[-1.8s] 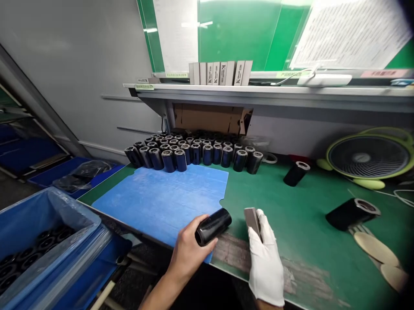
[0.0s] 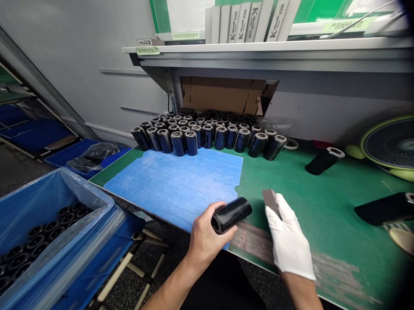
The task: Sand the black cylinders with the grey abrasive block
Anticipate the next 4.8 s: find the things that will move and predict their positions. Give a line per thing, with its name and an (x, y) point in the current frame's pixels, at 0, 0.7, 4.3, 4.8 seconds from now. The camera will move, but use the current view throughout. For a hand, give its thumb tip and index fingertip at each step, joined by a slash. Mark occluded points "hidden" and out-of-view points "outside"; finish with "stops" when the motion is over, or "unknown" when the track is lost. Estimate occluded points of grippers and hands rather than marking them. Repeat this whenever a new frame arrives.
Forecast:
black cylinder: (232, 215) (230, 215) (215, 215) (228, 217)
grey abrasive block: (271, 203) (273, 199) (295, 212) (239, 205)
left hand: (231, 227)/(226, 206) (231, 225)/(224, 206) (220, 230)/(212, 206) (235, 229)/(235, 206)
right hand: (268, 210)/(274, 196) (270, 207)/(272, 195) (297, 228)/(297, 206) (242, 223)/(242, 203)

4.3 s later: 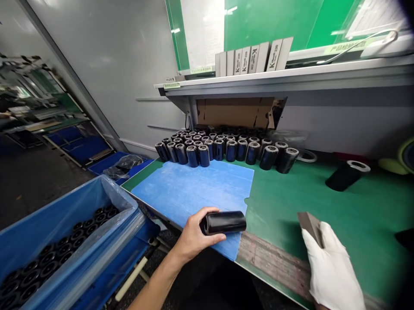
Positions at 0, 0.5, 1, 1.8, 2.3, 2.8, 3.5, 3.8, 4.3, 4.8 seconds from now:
black cylinder: (224, 223) (237, 227) (239, 229) (247, 225) (242, 225) (247, 227) (248, 222) (243, 225) (251, 229) (244, 222)
grey abrasive block: (310, 229) (248, 216) (247, 215) (286, 228) (249, 206) (256, 227) (278, 205) (250, 203) (264, 230) (252, 202)
left hand: (227, 238)/(221, 214) (243, 240)/(244, 217) (245, 239)/(245, 216) (245, 241)/(244, 214) (244, 237)/(245, 213) stops
right hand: (312, 246)/(313, 222) (251, 234)/(251, 213) (250, 231)/(248, 210) (279, 231)/(295, 214) (257, 228)/(251, 209) (256, 227)/(251, 206) (279, 216)/(285, 198) (258, 223)/(253, 206) (260, 221)/(256, 204) (260, 220)/(254, 205)

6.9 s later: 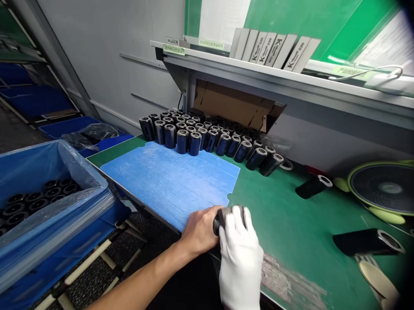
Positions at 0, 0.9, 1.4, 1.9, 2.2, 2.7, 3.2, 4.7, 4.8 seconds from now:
black cylinder: (221, 221) (220, 216) (226, 212) (229, 218) (230, 216) (228, 212) (227, 217) (246, 158) (247, 157)
grey abrasive block: (228, 216) (225, 214) (222, 214) (222, 221) (220, 217) (242, 231) (246, 207) (298, 248) (298, 247)
left hand: (222, 225)/(225, 217) (222, 224)/(224, 215) (222, 219)/(225, 213) (223, 220)/(225, 217) (221, 217)/(225, 215) (225, 228)/(223, 212) (225, 232)/(227, 212) (250, 160)/(257, 149) (251, 160)/(258, 149)
right hand: (227, 227)/(225, 210) (225, 230)/(225, 212) (223, 230)/(221, 212) (217, 231)/(219, 214) (220, 230)/(220, 213) (237, 243)/(249, 223) (239, 218)/(246, 203) (296, 253)/(309, 244) (297, 253)/(308, 244)

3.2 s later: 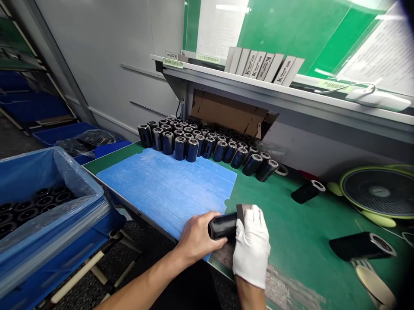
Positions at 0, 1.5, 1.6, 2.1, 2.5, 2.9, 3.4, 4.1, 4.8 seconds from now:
black cylinder: (224, 226) (242, 165) stops
black cylinder: (361, 246) (361, 246) (361, 246) (361, 246) (361, 246) (304, 230) (249, 244) (234, 236) (199, 214)
grey abrasive block: (243, 214) (295, 256) (296, 255) (297, 253) (327, 281) (336, 286) (316, 276) (242, 229) (224, 211)
left hand: (223, 241)/(224, 220) (246, 168)/(252, 157) (247, 167)/(253, 157) (253, 165)/(258, 153) (367, 262)/(380, 229) (318, 226)/(303, 212) (255, 262)/(248, 230) (239, 246)/(241, 226) (198, 222)/(198, 205)
right hand: (236, 226)/(243, 211) (294, 262)/(306, 252) (295, 261)/(306, 252) (295, 259)/(307, 249) (314, 289)/(361, 296) (331, 297)/(366, 293) (327, 290)/(328, 271) (242, 246)/(239, 228) (226, 218)/(235, 202)

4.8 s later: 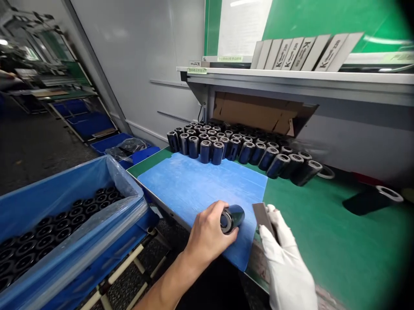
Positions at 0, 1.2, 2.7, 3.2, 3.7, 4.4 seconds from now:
black cylinder: (232, 219) (235, 222) (257, 225) (223, 219) (233, 219) (227, 218)
grey abrasive block: (263, 219) (244, 210) (321, 245) (227, 215) (228, 220) (233, 203)
left hand: (232, 228)/(232, 210) (238, 225)/(242, 215) (250, 229)/(240, 210) (230, 220)/(231, 209) (232, 221)/(233, 212) (230, 225)/(231, 212)
right hand: (266, 227)/(274, 210) (243, 229)/(241, 216) (300, 243)/(302, 223) (231, 229)/(231, 210) (229, 225)/(228, 208) (234, 222)/(230, 207)

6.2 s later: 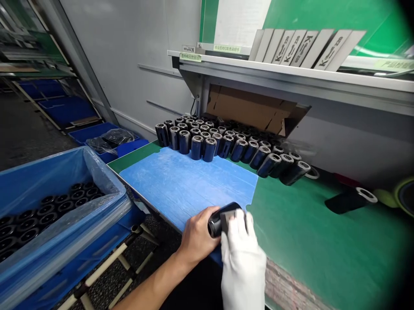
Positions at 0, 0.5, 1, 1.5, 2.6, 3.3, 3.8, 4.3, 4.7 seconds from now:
grey abrasive block: (228, 221) (230, 210) (227, 197) (270, 194) (226, 206) (270, 226) (240, 206) (272, 217) (253, 197)
right hand: (229, 223)/(227, 204) (232, 220)/(230, 201) (232, 221)/(229, 202) (266, 193)/(279, 182) (228, 224)/(225, 206) (276, 230)/(271, 213) (235, 227)/(236, 205) (273, 224)/(284, 209) (255, 205)/(261, 193)

